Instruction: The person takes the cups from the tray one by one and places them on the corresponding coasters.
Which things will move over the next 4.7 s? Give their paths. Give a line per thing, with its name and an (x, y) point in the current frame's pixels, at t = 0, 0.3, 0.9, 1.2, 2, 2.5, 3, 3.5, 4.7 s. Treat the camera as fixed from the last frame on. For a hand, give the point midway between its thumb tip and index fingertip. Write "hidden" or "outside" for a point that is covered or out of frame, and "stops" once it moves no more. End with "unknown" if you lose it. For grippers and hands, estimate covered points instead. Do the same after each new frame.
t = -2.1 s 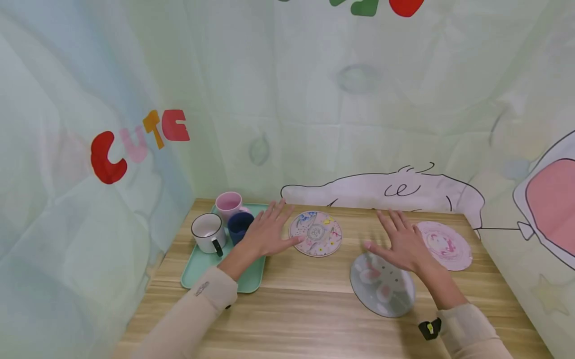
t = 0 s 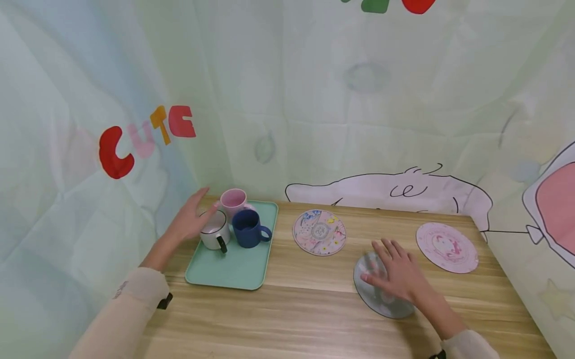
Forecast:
gray bunny coaster: (385, 284) (385, 284) (385, 284) (385, 284) (385, 284) (385, 284) (386, 284) (386, 283) (384, 272)
left hand: (204, 195) (189, 196) (187, 210) (183, 214) (193, 229) stops
right hand: (356, 256) (356, 262) (356, 272) (356, 277) (360, 284) (360, 285) (360, 284) (360, 283) (359, 272)

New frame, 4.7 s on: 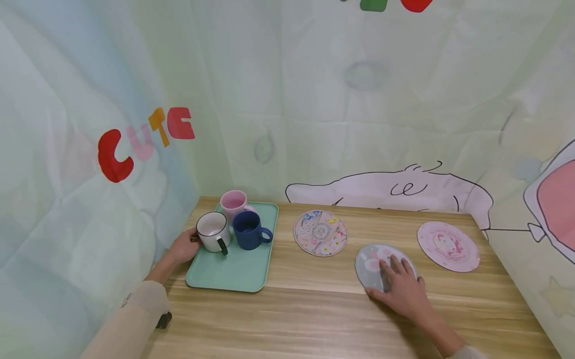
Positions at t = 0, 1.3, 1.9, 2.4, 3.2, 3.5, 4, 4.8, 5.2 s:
gray bunny coaster: (386, 272) (385, 259) (385, 252) (384, 248) (383, 244) stops
right hand: (361, 272) (361, 259) (360, 252) (360, 246) (360, 241) unknown

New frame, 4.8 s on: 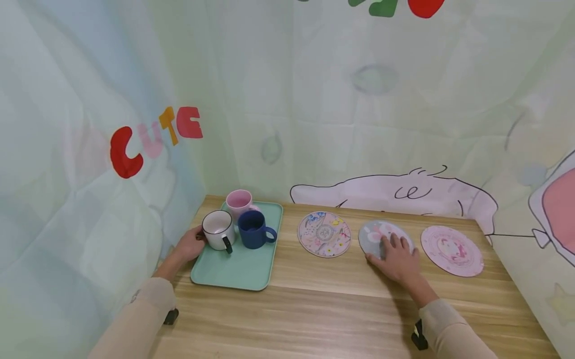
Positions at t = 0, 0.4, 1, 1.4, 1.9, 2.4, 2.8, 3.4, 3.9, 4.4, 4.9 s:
right hand: (362, 243) (357, 242) (338, 234) (323, 233) (311, 233) (298, 231) (287, 228) (274, 228) (268, 229) (262, 228) (260, 228)

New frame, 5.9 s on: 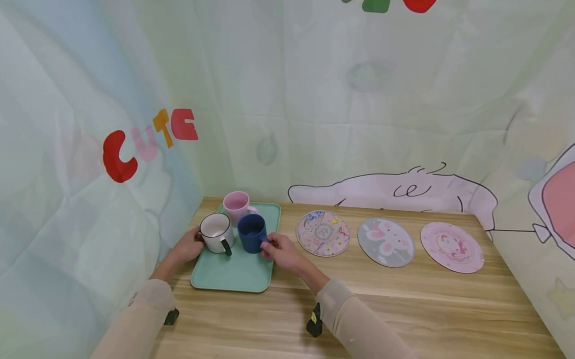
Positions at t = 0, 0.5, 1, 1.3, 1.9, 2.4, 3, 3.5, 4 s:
dark blue mug: (252, 233) (252, 234) (253, 234) (253, 235) (253, 237) (256, 236) (265, 233) (278, 229) (287, 229)
right hand: (253, 244) (251, 245) (250, 247) (250, 247) (254, 242) (258, 241) (269, 239) (283, 236) (291, 238)

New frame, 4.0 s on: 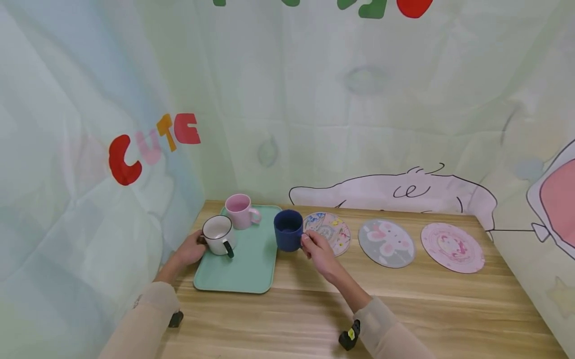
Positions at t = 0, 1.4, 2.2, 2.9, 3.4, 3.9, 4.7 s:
dark blue mug: (288, 230) (326, 222) (349, 221) (370, 219) (383, 219) (394, 218) (420, 221)
right hand: (292, 239) (327, 234) (350, 233) (370, 231) (384, 231) (394, 230) (419, 233)

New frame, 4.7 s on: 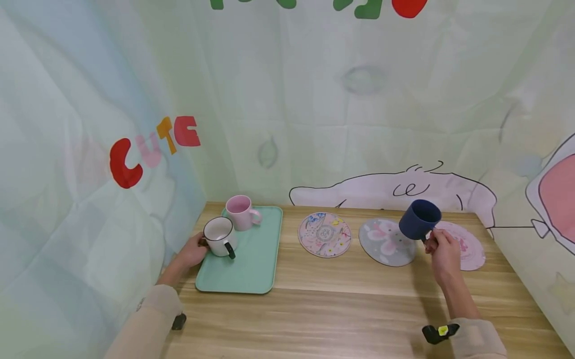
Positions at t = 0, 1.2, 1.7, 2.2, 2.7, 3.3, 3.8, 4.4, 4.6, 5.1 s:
dark blue mug: (420, 219) (449, 225) (458, 227) (460, 231) stops
right hand: (418, 231) (449, 235) (458, 238) (460, 241) (461, 244) (461, 245) (461, 244) (464, 240) (465, 238) (469, 232)

